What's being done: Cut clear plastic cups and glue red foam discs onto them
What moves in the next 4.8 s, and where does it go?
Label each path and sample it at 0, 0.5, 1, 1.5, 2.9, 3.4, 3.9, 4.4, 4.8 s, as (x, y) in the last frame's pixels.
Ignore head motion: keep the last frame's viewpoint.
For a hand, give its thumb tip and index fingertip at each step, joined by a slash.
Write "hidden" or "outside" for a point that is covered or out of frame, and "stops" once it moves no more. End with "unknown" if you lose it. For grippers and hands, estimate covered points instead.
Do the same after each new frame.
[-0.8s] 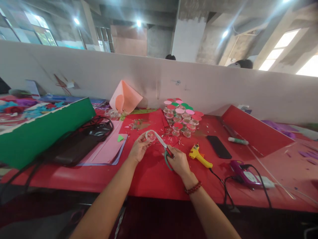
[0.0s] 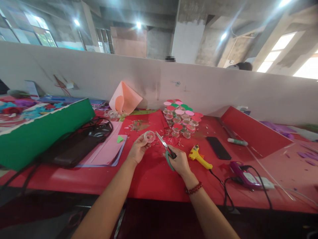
right hand: (165, 154)/(166, 147) (165, 155)/(167, 146) (166, 156)/(166, 147) (163, 157)/(164, 151) (165, 156)/(166, 150) (166, 157)/(165, 152) (165, 157)/(163, 154) (166, 154)/(165, 156) (169, 153)/(168, 147)

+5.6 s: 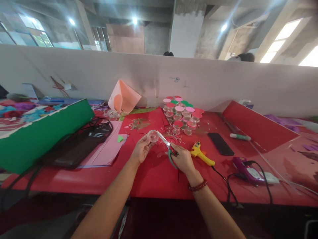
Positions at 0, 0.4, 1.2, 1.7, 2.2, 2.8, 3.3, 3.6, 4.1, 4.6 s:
scissors with green and red handles: (168, 145) (168, 145) (175, 142) (169, 144) stops

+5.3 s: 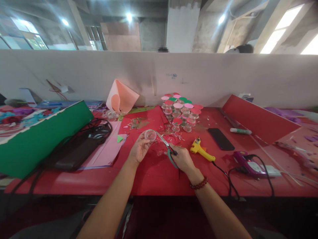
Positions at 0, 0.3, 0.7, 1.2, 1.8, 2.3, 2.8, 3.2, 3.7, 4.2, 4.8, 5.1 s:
right hand: (169, 152)/(166, 147) (169, 151)/(169, 143) (168, 152)/(169, 143) (169, 152)/(168, 145) (167, 153)/(169, 143) (169, 152)/(168, 145) (167, 153)/(166, 148) (165, 153)/(164, 152) (163, 147)/(163, 142) (167, 147)/(166, 138) (166, 149)/(165, 144) (165, 150)/(164, 148)

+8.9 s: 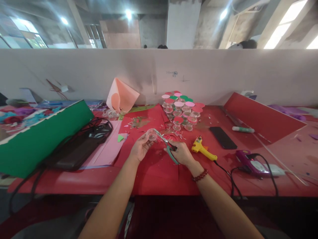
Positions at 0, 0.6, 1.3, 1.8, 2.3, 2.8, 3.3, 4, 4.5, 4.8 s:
left hand: (149, 136)/(151, 132) (151, 137)/(151, 134) (150, 137)/(153, 135) (151, 138)/(153, 135) (154, 138)/(154, 134) (151, 136)/(154, 135) (151, 137)/(155, 136) (153, 139)/(156, 138) (151, 137)/(152, 134) (150, 136)/(149, 135)
right hand: (165, 149)/(165, 146) (167, 149)/(165, 148) (171, 147)/(168, 143) (170, 148)/(167, 142) (171, 148)/(168, 143) (172, 148)/(169, 143) (172, 148)/(169, 141) (173, 148)/(169, 142) (170, 145)/(171, 137) (167, 148)/(168, 138)

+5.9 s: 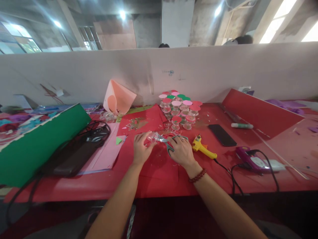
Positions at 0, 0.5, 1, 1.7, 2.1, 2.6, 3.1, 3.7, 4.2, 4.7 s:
small clear plastic cup: (153, 137) (148, 135) (150, 136) (150, 137) (150, 137) (151, 136) (150, 137) (145, 135) (152, 135) (156, 137)
left hand: (155, 143)/(151, 133) (144, 135)/(146, 133) (146, 136)/(149, 132) (145, 137)/(148, 134) (146, 136)/(148, 134) (152, 138)/(151, 132) (150, 139)/(152, 135) (146, 136)/(145, 134) (158, 141)/(152, 131) (159, 142)/(153, 131)
right hand: (171, 147)/(168, 139) (168, 145)/(168, 136) (168, 148)/(166, 138) (169, 148)/(166, 139) (167, 149)/(165, 143) (164, 149)/(165, 149) (169, 149)/(166, 145) (169, 145)/(170, 136) (170, 147)/(167, 137) (170, 146)/(166, 137)

